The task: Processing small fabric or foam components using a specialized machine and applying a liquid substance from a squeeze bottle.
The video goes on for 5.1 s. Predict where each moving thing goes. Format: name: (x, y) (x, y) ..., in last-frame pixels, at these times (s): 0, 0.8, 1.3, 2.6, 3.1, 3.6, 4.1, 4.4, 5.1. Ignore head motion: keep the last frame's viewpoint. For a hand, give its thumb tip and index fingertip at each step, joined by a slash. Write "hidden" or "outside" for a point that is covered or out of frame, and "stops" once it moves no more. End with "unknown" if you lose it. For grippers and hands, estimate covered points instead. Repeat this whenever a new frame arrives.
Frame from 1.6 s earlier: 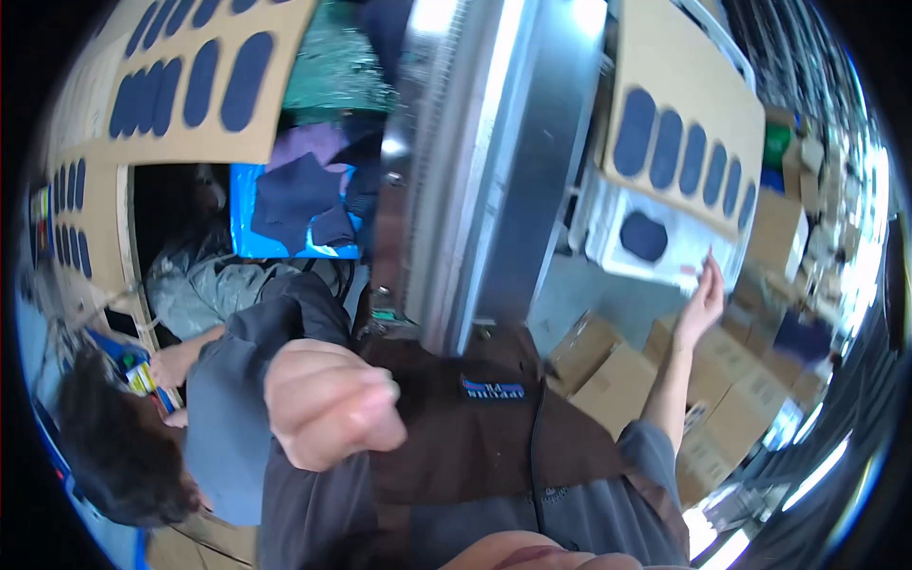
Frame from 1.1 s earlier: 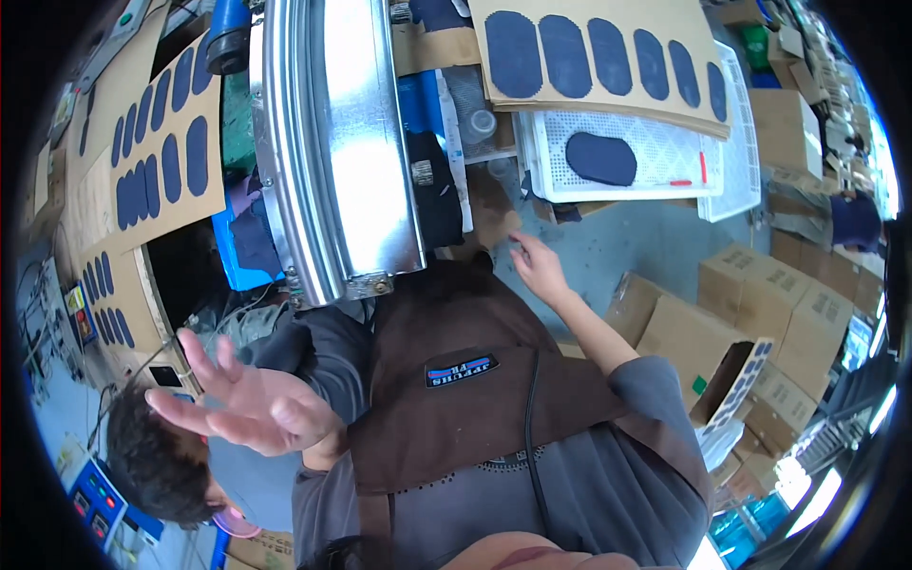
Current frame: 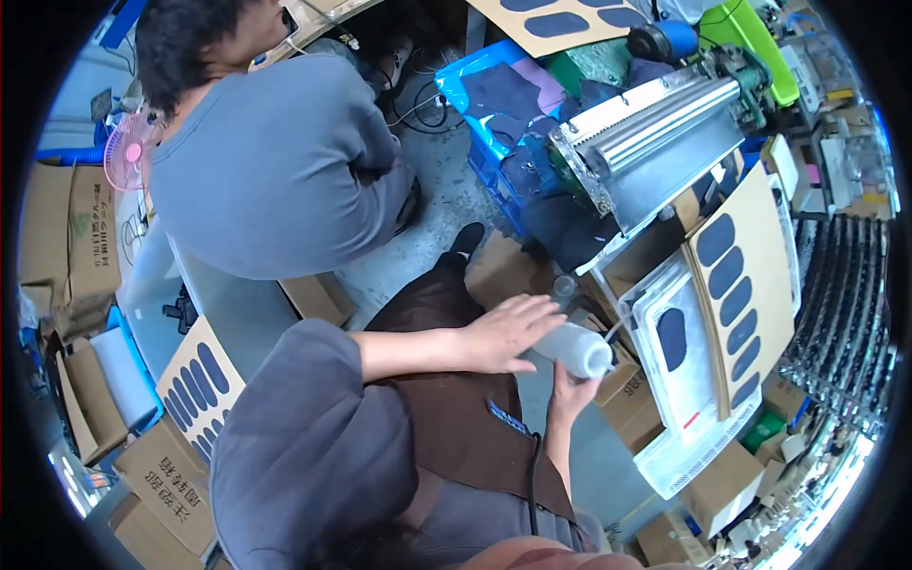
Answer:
translucent squeeze bottle: (573, 348) (698, 274) (746, 265) (752, 219) (756, 193) (757, 167) (758, 141) (758, 128) (768, 136)
small navy fabric scrap: (504, 130) (504, 130) (497, 146) (547, 49) (603, 53) (590, 55) (645, 52) (675, 69) (677, 79)
left hand: (529, 355)/(559, 313) (578, 152)/(586, 125) (496, 159)/(500, 144) (528, 44)/(540, 39) (595, 64)/(601, 51) (597, 73)/(606, 53) (647, 64)/(651, 61) (676, 79)/(682, 75) (677, 91)/(681, 88)
right hand: (558, 358)/(595, 346) (713, 331)/(752, 266) (748, 299)/(783, 277) (736, 250)/(773, 225) unknown

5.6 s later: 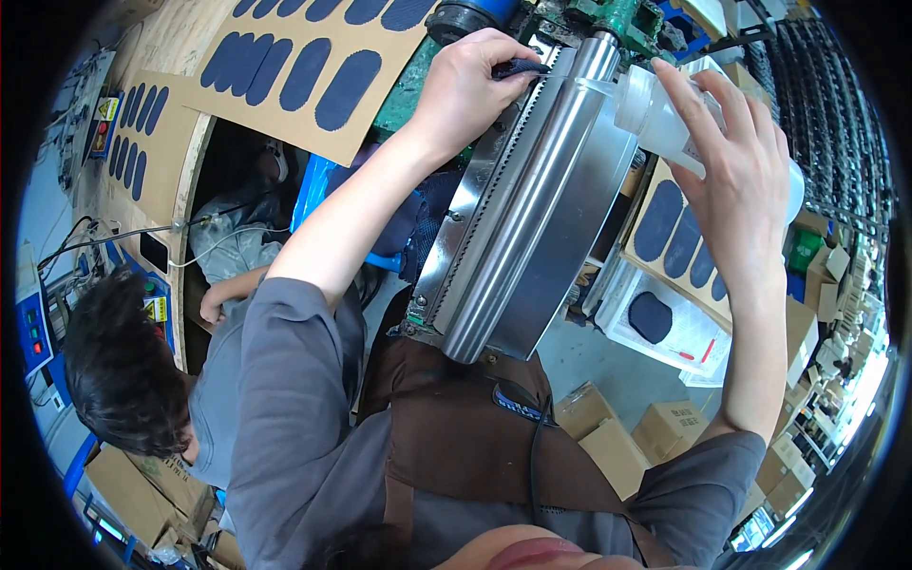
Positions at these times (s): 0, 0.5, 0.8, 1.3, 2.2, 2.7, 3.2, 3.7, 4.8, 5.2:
translucent squeeze bottle: (690, 134) (695, 137) (702, 137) (699, 130) (700, 139) (708, 153) (696, 155) (684, 156) (674, 165) (670, 160)
small navy fabric scrap: (519, 68) (532, 95) hidden hidden (523, 119) hidden hidden hidden hidden hidden
left hand: (527, 77)/(535, 63) (511, 106)/(529, 92) (516, 89)/(537, 79) (521, 81)/(534, 74) (504, 123)/(517, 112) (501, 131)/(511, 125) (485, 155)/(486, 157) (497, 132)/(505, 121) (477, 129)/(495, 110) (493, 144)/(512, 125)
right hand: (700, 154)/(662, 68) (702, 161)/(686, 77) (706, 161)/(698, 80) (705, 161)/(704, 83) (701, 166)/(707, 94) (709, 180)/(719, 108) unknown

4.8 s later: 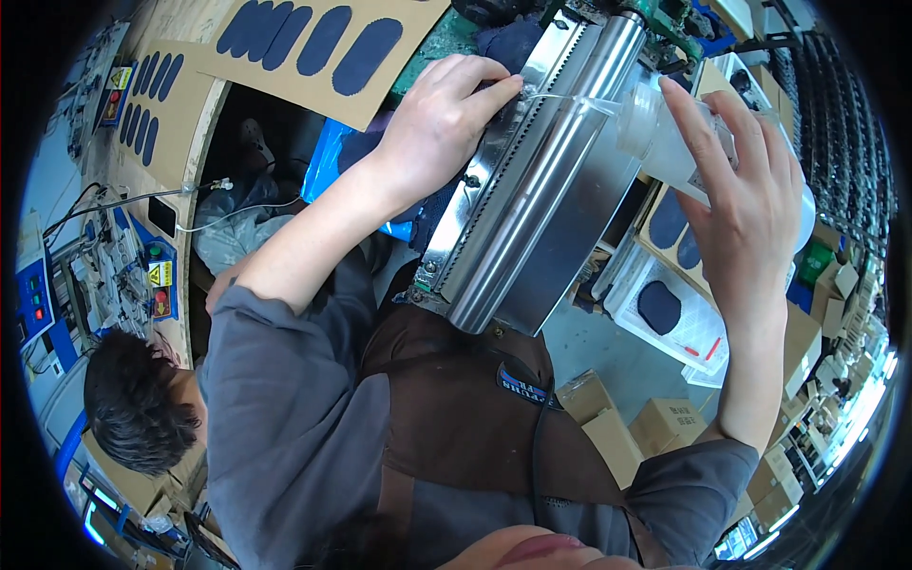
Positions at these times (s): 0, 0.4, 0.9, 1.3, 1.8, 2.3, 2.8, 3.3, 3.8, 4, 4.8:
translucent squeeze bottle: (695, 150) (692, 144) (711, 136) (722, 150) (727, 166) (721, 171) (723, 174) (724, 180) (727, 186) (726, 185) (727, 198)
small navy fabric scrap: hidden hidden hidden (561, 33) (560, 53) hidden hidden hidden hidden hidden (489, 183)
left hand: (498, 98)/(517, 81) (513, 115)/(534, 97) (544, 56)/(558, 44) (535, 54)/(560, 43) (528, 68)/(554, 63) (516, 111)/(534, 102) (514, 128)/(516, 123) (523, 110)/(522, 105) (510, 134)/(507, 129) (490, 165)/(484, 161) (465, 203)/(479, 193)
right hand: (703, 177)/(666, 89) (707, 174)/(670, 83) (714, 168)/(721, 84) (722, 183)/(739, 106) (723, 198)/(747, 123) (717, 201)/(743, 128) (716, 203)/(747, 126) (717, 210)/(751, 137) (715, 215)/(754, 147) (712, 209)/(752, 142) (709, 228)/(754, 164)

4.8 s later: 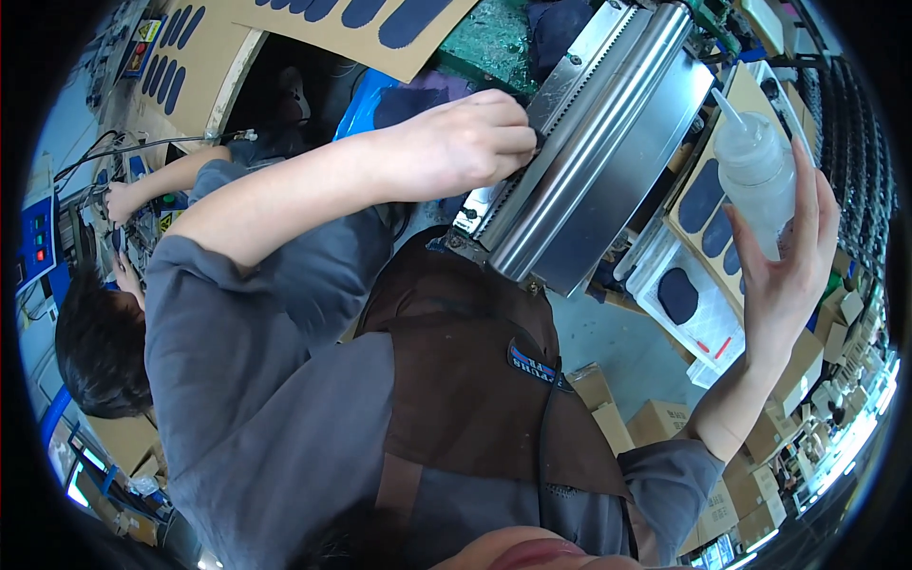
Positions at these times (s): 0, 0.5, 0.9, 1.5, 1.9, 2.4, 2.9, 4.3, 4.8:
translucent squeeze bottle: (760, 180) (760, 203) (748, 208) (744, 201) (744, 202) (743, 203) (747, 215) (733, 195) (727, 209)
small navy fabric scrap: (536, 141) (484, 160) (485, 157) (483, 147) (492, 140) (494, 133) (486, 124) (483, 149) (502, 192)
left hand: (510, 158)/(524, 150) (455, 168)/(492, 163) (448, 164)/(477, 157) (478, 155)/(489, 147) (485, 141)/(493, 127) (484, 142)/(490, 126) (487, 132)/(500, 125) (467, 145)/(478, 128) (486, 192)/(508, 184)
right hand: (740, 208)/(786, 148) (741, 228)/(790, 175) (731, 234)/(778, 179) (729, 227)/(776, 167) unknown

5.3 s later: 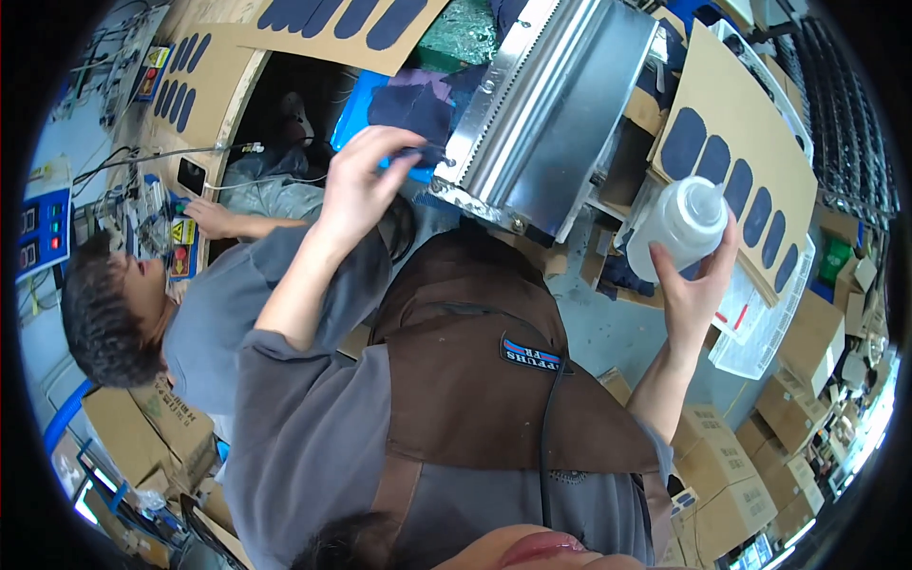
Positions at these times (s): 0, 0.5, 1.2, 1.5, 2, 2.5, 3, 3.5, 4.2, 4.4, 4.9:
translucent squeeze bottle: (677, 229) (738, 415) (665, 383) (645, 344) (644, 349) (630, 341) (572, 304) (579, 298) (591, 297) (590, 297) (598, 295)
small navy fabric scrap: (420, 154) (599, 317) hidden hidden hidden hidden hidden hidden hidden hidden hidden
thin metal strip: hidden hidden hidden hidden (601, 278) (596, 218) (571, 224) stops
left hand: (417, 173)/(421, 157) (588, 316)/(592, 309) (626, 295)/(637, 268) (595, 298)/(602, 268) (603, 270)/(605, 275) (573, 210)/(575, 214) (569, 198)/(567, 199) (574, 192)/(575, 201) (574, 185)/(578, 191) (572, 180)/(576, 188) (574, 189)/(575, 190)
right hand: (653, 247)/(718, 200) (699, 402)/(744, 393) (637, 386)/(670, 372) (623, 351)/(654, 328) (618, 340)/(653, 308) (607, 290)/(622, 246) (607, 270)/(599, 218) (618, 261)/(605, 208) (628, 257)/(613, 206) stops

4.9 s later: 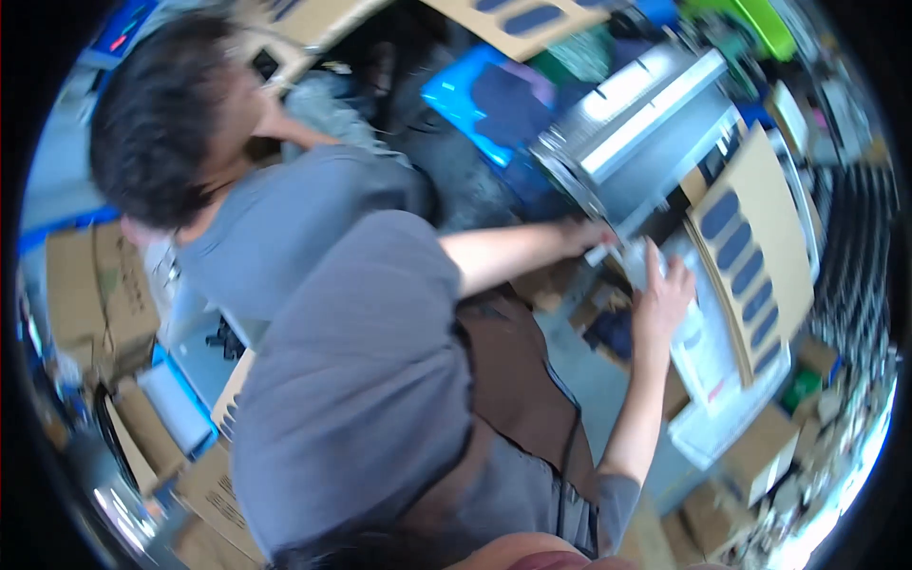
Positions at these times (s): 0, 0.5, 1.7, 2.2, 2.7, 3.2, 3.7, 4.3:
translucent squeeze bottle: (654, 282) (671, 289) (614, 324) (643, 247) (648, 228) (648, 234) hidden hidden
thin metal strip: (600, 252) (599, 247) hidden hidden hidden hidden (600, 223) hidden
left hand: (613, 224)/(613, 226) (607, 225)/(607, 225) (598, 224)/(598, 225) (579, 227)/(583, 225) (580, 228)/(582, 226) (584, 224)/(585, 221) (596, 228)/(595, 221) (599, 275)/(597, 278)
right hand: (648, 294)/(650, 242) (641, 284)/(649, 241) (573, 325)/(608, 310) (601, 246)/(627, 240) (607, 226)/(639, 224) (576, 275)/(593, 267) (547, 393)/(558, 386) (567, 376)/(574, 369)

